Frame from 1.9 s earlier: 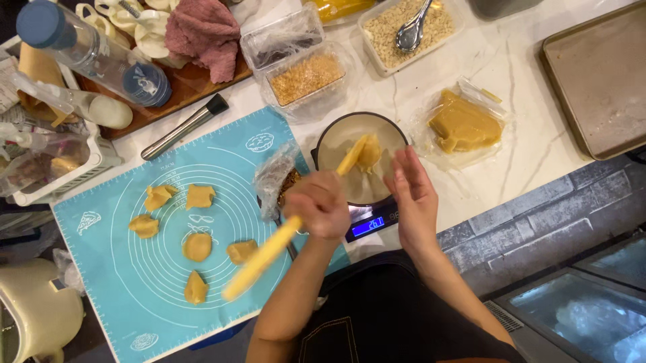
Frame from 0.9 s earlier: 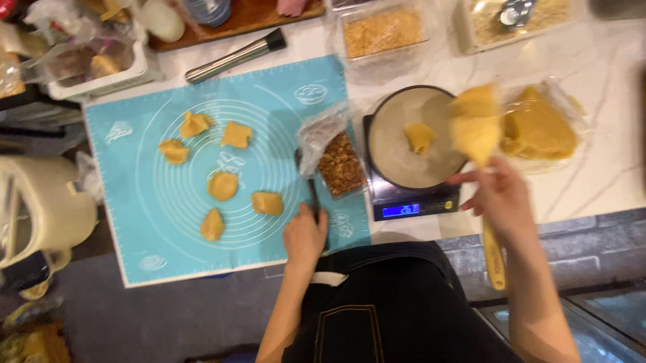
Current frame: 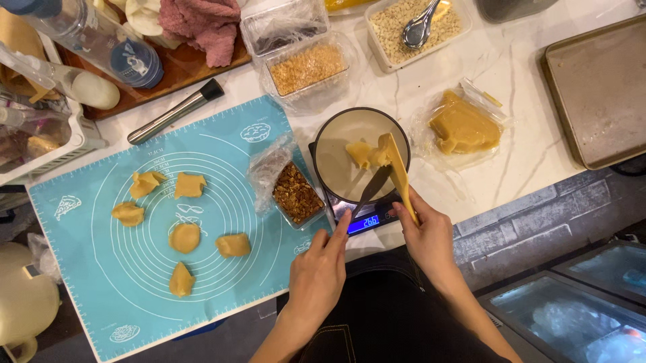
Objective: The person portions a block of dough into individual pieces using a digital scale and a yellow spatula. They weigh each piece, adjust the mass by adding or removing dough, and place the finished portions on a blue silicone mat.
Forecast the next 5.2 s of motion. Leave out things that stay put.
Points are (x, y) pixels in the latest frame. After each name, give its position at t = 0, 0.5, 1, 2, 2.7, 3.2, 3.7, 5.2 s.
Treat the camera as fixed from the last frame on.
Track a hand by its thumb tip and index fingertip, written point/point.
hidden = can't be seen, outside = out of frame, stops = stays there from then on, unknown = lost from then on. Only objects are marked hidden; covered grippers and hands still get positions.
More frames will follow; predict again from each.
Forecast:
yellow spatula: (410, 207) (414, 210) (420, 210) (416, 216) (439, 211) (432, 212) (425, 211) (419, 219)
small black spatula: (358, 206) (358, 202) (363, 206) (346, 203) (304, 189) (311, 203) (349, 221) (331, 190)
small dough chunk: (382, 155) (381, 158) (379, 159) (369, 157) (333, 141) stops
left hand: (342, 246)/(346, 212) (344, 237)/(349, 207) (346, 246)/(351, 215) (339, 238)/(341, 208) (294, 226)/(291, 200) (302, 239)/(302, 214) (336, 252)/(343, 227) (321, 221)/(330, 196)
right hand: (396, 206)/(402, 180) (401, 211)/(404, 186) (407, 210)/(407, 186) (404, 218)/(402, 196) (425, 210)/(422, 194) (417, 209)/(417, 188) (410, 208)/(408, 187) (404, 220)/(400, 198)

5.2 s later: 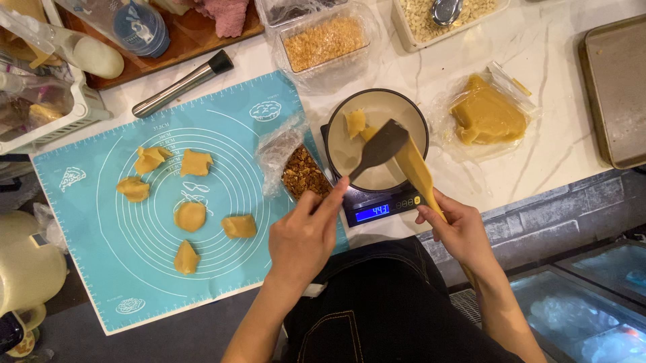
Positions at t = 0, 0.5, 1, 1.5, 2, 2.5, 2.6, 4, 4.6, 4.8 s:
yellow spatula: (436, 209) (437, 209) (450, 212) (456, 214) (451, 202) (448, 205) (448, 205) (447, 208) (435, 215) (446, 213)
small black spatula: (352, 176) (353, 188) (344, 188) (331, 185) (333, 174) (352, 204) (350, 203) (342, 195) (340, 186) (319, 186)
left hand: (335, 206)/(347, 180) (331, 220)/(346, 192) (333, 203)/(338, 189) (316, 201)/(320, 187) (315, 206)/(317, 181) (332, 239)/(345, 209) (330, 236)/(343, 208) (323, 225)/(333, 203) (314, 213)/(328, 192) (295, 215)/(308, 192)
right hand: (421, 209)/(418, 186) (427, 211)/(414, 201) (437, 210)/(427, 199) (444, 208)/(435, 195) (438, 195)/(455, 167) (432, 194)/(447, 171) (433, 195)/(446, 173) (428, 201)/(440, 177) (418, 211)/(423, 187) (424, 209)/(431, 183)

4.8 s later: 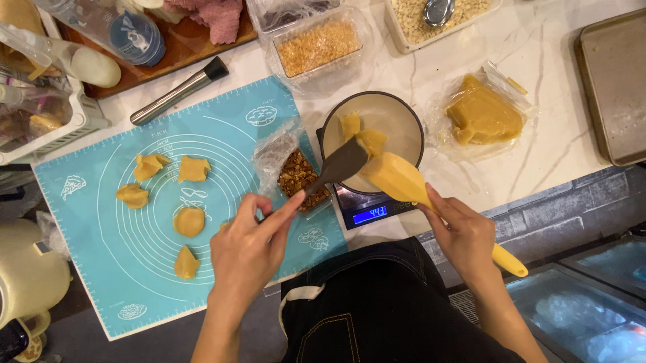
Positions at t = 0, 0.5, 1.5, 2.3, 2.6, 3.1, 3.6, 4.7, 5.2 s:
yellow spatula: (442, 212) (444, 213) (444, 213) (477, 215) (475, 214) (472, 208) (476, 199) (388, 179) (465, 146)
small black spatula: (313, 188) (341, 206) (349, 193) (341, 184) (332, 173) (205, 203) (274, 220) hidden (347, 219)
left hand: (290, 216)/(302, 194) (314, 240)/(334, 211) (330, 223)/(340, 200) (333, 197)/(338, 181) (317, 190)/(328, 171) (223, 240)/(204, 216) (286, 240)/(267, 219) (318, 219)/(337, 228) (495, 135)/(479, 150)
right hand: (420, 208)/(426, 182) (422, 204)/(429, 178) (421, 207)/(427, 184) (459, 207)/(475, 185) (459, 206)/(476, 185) (454, 200)/(473, 177) (458, 189)/(479, 166) (460, 154)/(462, 142) (428, 187)/(444, 162)

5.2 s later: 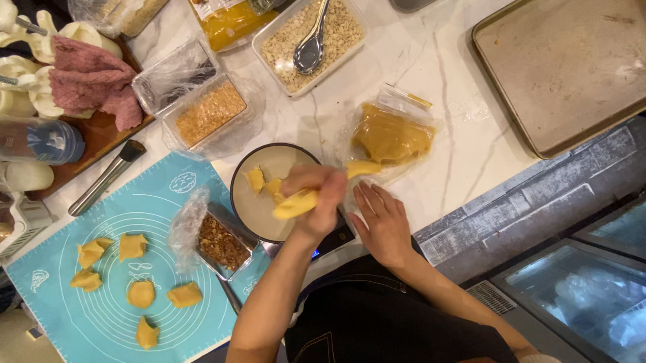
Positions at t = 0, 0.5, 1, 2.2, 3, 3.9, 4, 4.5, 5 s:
yellow spatula: (321, 190) (373, 196) (393, 175) (218, 272) (171, 292) (137, 310) (134, 314) (145, 288) (123, 305)
left hand: (341, 173)/(340, 188) (405, 183)/(384, 206) (430, 157)/(402, 184) (131, 300)/(173, 325) (87, 316)/(120, 338) (96, 361)/(137, 362) outside (38, 334)/(82, 348) outside
right hand: (351, 215)/(357, 188) (372, 210)/(376, 195) (376, 212)/(379, 197) (332, 206)/(335, 181) (297, 215)/(296, 201) (279, 215)/(274, 196) (276, 221)/(271, 192) (309, 211)/(309, 188) (301, 219)/(297, 180)

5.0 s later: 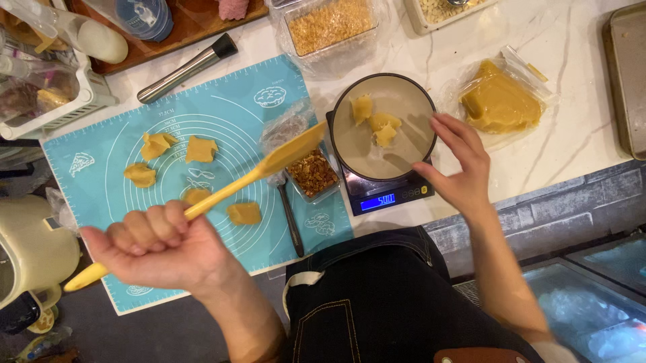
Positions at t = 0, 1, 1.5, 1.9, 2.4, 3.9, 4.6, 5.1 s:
yellow spatula: (212, 201) (194, 236) (203, 238) (198, 243) (178, 258) (433, 142) (567, 122) (535, 132)
dough portion: (385, 127) (385, 127) (366, 132) (418, 100) (381, 128) (223, 113) stops
left hand: (83, 240)/(143, 261) (72, 290)/(137, 300) (93, 283)/(151, 298) (84, 294)/(145, 305) (68, 320)/(132, 325) (442, 120)/(417, 149) (630, 105)/(572, 135) (590, 119)/(544, 144)
right hand: (414, 164)/(432, 120) (373, 170)/(356, 105) (353, 136)/(357, 128) (447, 53)/(408, 68) (394, 81)/(371, 94) (531, 193)/(535, 183) (516, 156)/(533, 133) (504, 147)/(510, 134)

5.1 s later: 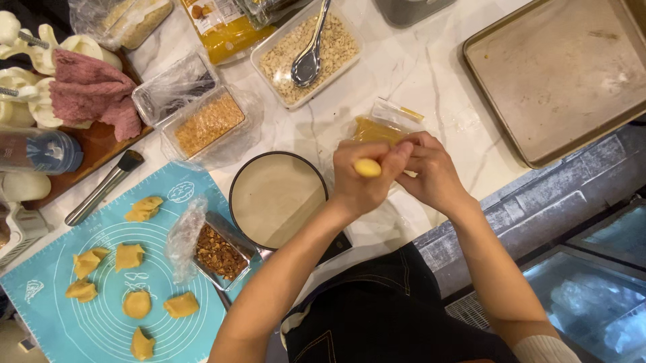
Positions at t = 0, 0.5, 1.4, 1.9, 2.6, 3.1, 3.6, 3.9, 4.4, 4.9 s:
yellow spatula: (368, 167) (368, 175) (372, 173) (384, 177) (392, 236) (376, 244) (316, 284) (221, 276) (238, 332) (339, 217)
freshly cut dough slice: hidden hidden hidden hidden (370, 157) (368, 158) (379, 187) (319, 182) (271, 212) (347, 110)
left hand: (403, 146)/(384, 174) (404, 156)/(392, 178) (402, 154)/(392, 173) (414, 163)/(407, 174) (426, 257)/(406, 265) (406, 270)/(381, 281) (309, 346)/(298, 335) (144, 319)/(183, 329) outside (260, 321)/(246, 320)
right hand: (391, 170)/(389, 158) (397, 170)/(396, 162) (393, 171)/(399, 168) (396, 173)/(397, 165) (352, 147)/(342, 120) (353, 146)/(346, 124) (358, 135)/(352, 116) (375, 147)/(363, 120) (282, 215)/(285, 182) (324, 198)/(320, 206)

